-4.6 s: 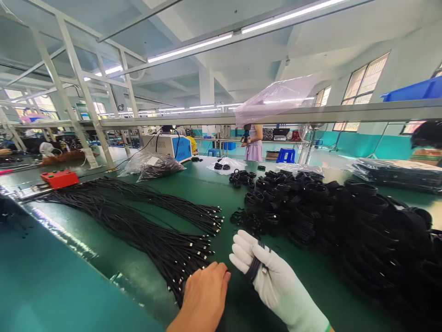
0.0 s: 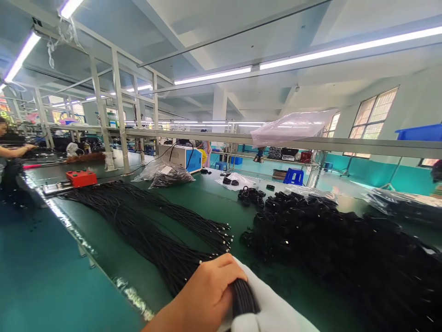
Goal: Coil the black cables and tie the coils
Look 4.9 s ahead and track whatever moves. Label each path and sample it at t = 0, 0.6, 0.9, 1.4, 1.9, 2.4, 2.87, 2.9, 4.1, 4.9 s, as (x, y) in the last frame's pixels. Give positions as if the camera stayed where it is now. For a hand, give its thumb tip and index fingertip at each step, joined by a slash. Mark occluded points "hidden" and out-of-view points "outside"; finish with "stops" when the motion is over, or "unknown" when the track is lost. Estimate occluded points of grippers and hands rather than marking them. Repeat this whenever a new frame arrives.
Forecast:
black cable: (244, 299) (250, 307) (249, 311) (247, 317) (248, 321) (244, 327) outside outside outside (307, 287)
left hand: (219, 287)/(232, 298) (218, 286)/(227, 287) (218, 291)/(224, 286) (222, 302)/(225, 294) (210, 301)/(226, 303) (209, 304)/(221, 296) (206, 303)/(224, 304) (206, 303)/(224, 301) (210, 312)/(220, 317) (216, 280)/(218, 288)

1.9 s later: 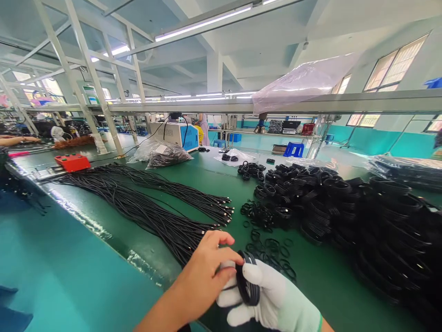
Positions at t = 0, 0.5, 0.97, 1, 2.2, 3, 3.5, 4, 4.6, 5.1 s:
black cable: (248, 279) (244, 284) (240, 292) (240, 292) (245, 291) (306, 248) (291, 260) (268, 265) (266, 275) (250, 279)
small black tie band: hidden hidden hidden hidden hidden (255, 293) hidden hidden hidden (258, 304)
left hand: (212, 264)/(227, 265) (211, 267)/(222, 260) (208, 266)/(225, 265) (208, 266)/(225, 263) (213, 273)/(222, 276) (217, 247)/(219, 253) (230, 292)/(232, 296) (239, 260)/(230, 272) (221, 303)/(226, 308) (241, 318)/(240, 271)
right hand: (228, 268)/(213, 270) (222, 284)/(207, 277) (216, 289)/(205, 288) (217, 284)/(205, 283) (218, 293)/(210, 287) (284, 237)/(265, 231) (272, 245)/(256, 238) (244, 259)/(237, 251) (242, 293)/(235, 267) (224, 303)/(232, 241)

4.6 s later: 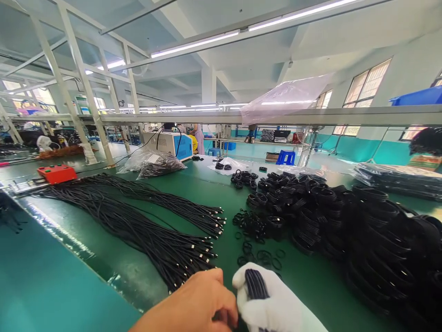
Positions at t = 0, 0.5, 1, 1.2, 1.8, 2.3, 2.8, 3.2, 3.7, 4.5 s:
black cable: (257, 290) (243, 297) (272, 305) (269, 290) (251, 301) (242, 288) (240, 279) (237, 279) (235, 287) (240, 285)
left hand: (210, 328)/outside outside/(232, 288) unknown
right hand: (232, 313)/(225, 284) (216, 326)/(224, 254) (241, 322)/(233, 284) (258, 315)/(234, 267) (234, 279)/(218, 290) (236, 263)/(212, 277) (226, 277)/(216, 252) (223, 298)/(211, 266) (221, 313)/(208, 276) (233, 274)/(212, 283)

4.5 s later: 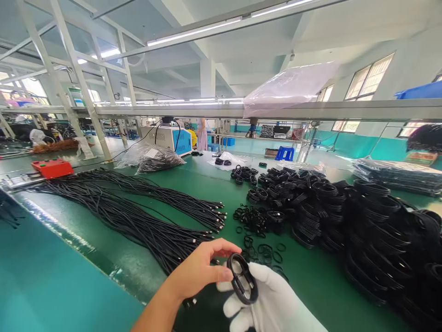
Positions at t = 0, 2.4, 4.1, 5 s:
left hand: (218, 278)/(227, 254) (165, 223)/(165, 222) (205, 234)/(211, 239) (218, 253)/(214, 267)
right hand: (236, 268)/(215, 276) (253, 229)/(248, 219) (233, 219)/(228, 225) (287, 241)/(268, 246)

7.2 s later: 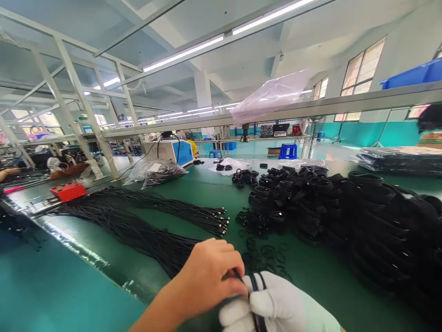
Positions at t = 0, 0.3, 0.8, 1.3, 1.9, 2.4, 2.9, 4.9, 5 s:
black cable: (256, 297) (256, 285) (258, 288) (259, 286) (259, 262) (248, 311) (255, 313) (243, 290) (242, 284)
left hand: (236, 286)/(228, 283) (220, 258)/(223, 271) (240, 300)/(228, 299) (219, 269)/(220, 285) (231, 289)/(227, 299) (223, 288)/(222, 289) (231, 294)/(224, 294) (219, 275)/(236, 281) (218, 271)/(234, 276)
right hand: (241, 305)/(219, 310) (248, 290)/(227, 277) (233, 278)/(223, 272) (242, 269)/(227, 255) (233, 270)/(227, 257) (222, 317)/(220, 305) (237, 311)/(219, 317) unknown

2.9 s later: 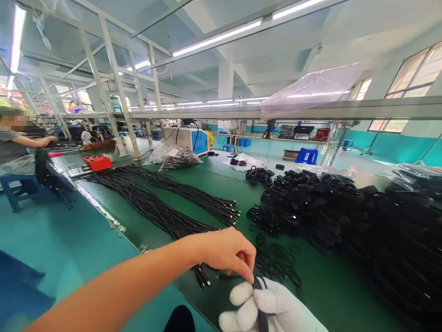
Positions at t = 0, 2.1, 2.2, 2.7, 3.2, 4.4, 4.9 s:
black cable: (261, 302) (252, 280) (252, 274) (258, 278) (255, 275) (255, 287) (254, 294)
left hand: (237, 281)/(231, 280) (229, 261)/(246, 270) (228, 258)/(244, 265) (225, 259)/(234, 259) (225, 256)/(236, 255) (226, 267)/(236, 260) (225, 269)/(234, 269)

